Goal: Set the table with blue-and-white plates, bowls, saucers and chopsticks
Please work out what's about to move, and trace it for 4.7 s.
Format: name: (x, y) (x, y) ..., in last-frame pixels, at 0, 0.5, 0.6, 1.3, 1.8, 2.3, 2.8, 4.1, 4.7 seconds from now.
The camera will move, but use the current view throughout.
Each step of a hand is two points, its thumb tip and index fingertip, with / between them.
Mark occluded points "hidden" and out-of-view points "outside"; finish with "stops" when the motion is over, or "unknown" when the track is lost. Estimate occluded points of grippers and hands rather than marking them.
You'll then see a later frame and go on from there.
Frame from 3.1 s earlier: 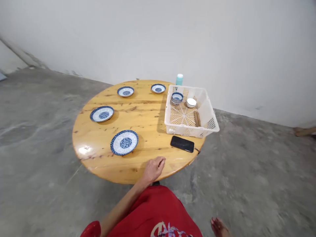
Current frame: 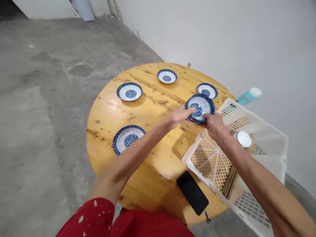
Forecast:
blue-and-white bowl: (200, 107) (169, 108) (168, 107) (169, 102) stops
left hand: (197, 110)/(198, 112) (165, 108)/(166, 109) (165, 107)/(166, 108) (166, 101)/(166, 104) (111, 99)/(114, 101) (56, 229)/(67, 218) outside/(60, 230) (40, 143)/(52, 141) (76, 118)/(84, 119)
right hand: (201, 115)/(201, 113) (170, 112)/(172, 111) (170, 112)/(171, 110) (170, 105)/(171, 105) (169, 115)/(172, 116) (156, 232)/(158, 220) outside (70, 153)/(77, 153) (91, 134)/(95, 136)

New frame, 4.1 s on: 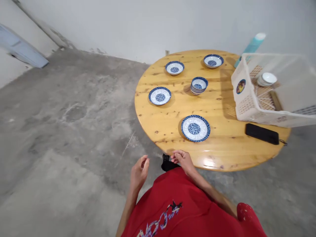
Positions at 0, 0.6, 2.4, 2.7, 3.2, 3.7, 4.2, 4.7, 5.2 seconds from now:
blue-and-white bowl: (199, 84) (199, 84) (204, 79) (208, 103) (196, 126) stops
blue-and-white bowl: hidden hidden (198, 82) (198, 82) (198, 82) (198, 82) (198, 82) (197, 83) (167, 84)
left hand: (149, 160)/(149, 157) (154, 130)/(155, 130) (198, 74)/(196, 77) (200, 95)/(197, 98) (192, 117)/(189, 118) (194, 115)/(189, 116) (193, 78)/(191, 80) (193, 78)/(193, 80) (162, 80)/(158, 80)
right hand: (174, 153)/(173, 153) (176, 133)/(175, 135) (211, 85)/(208, 90) (213, 110)/(209, 114) (197, 134)/(194, 137) (199, 131)/(196, 137) (204, 93)/(202, 95) (205, 89)/(203, 90) (172, 89)/(172, 93)

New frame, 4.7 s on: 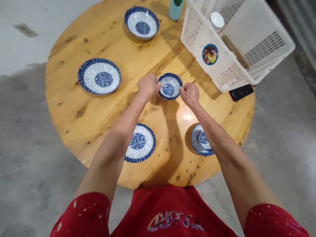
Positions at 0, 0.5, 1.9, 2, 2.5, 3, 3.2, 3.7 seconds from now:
blue-and-white bowl: (170, 86) (142, 131) (136, 142) stops
left hand: (159, 82)/(158, 84) (128, 132)/(121, 140) (82, 157)/(87, 160) (78, 174)/(84, 176) (112, 218)/(114, 215) (100, 231)/(105, 223) outside/(61, 233) (3, 203)/(15, 199)
right hand: (183, 86)/(184, 90) (157, 129)/(163, 136) (164, 144)/(166, 147) (165, 149)/(167, 152) (179, 199)/(177, 196) (175, 223)/(175, 216) (135, 219)/(140, 215) (64, 212)/(69, 211)

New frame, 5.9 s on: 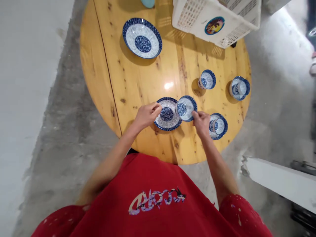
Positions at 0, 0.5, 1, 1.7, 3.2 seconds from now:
blue-and-white bowl: (186, 109) (169, 114) stops
blue-and-white bowl: (207, 80) (207, 80) (207, 80) (207, 80) (166, 45)
left hand: (161, 109)/(161, 112) (164, 106)/(165, 106) (164, 106)/(166, 106) (168, 95)/(167, 97) (120, 35)/(124, 43)
right hand: (194, 111)/(196, 119) (178, 117)/(179, 124) unknown

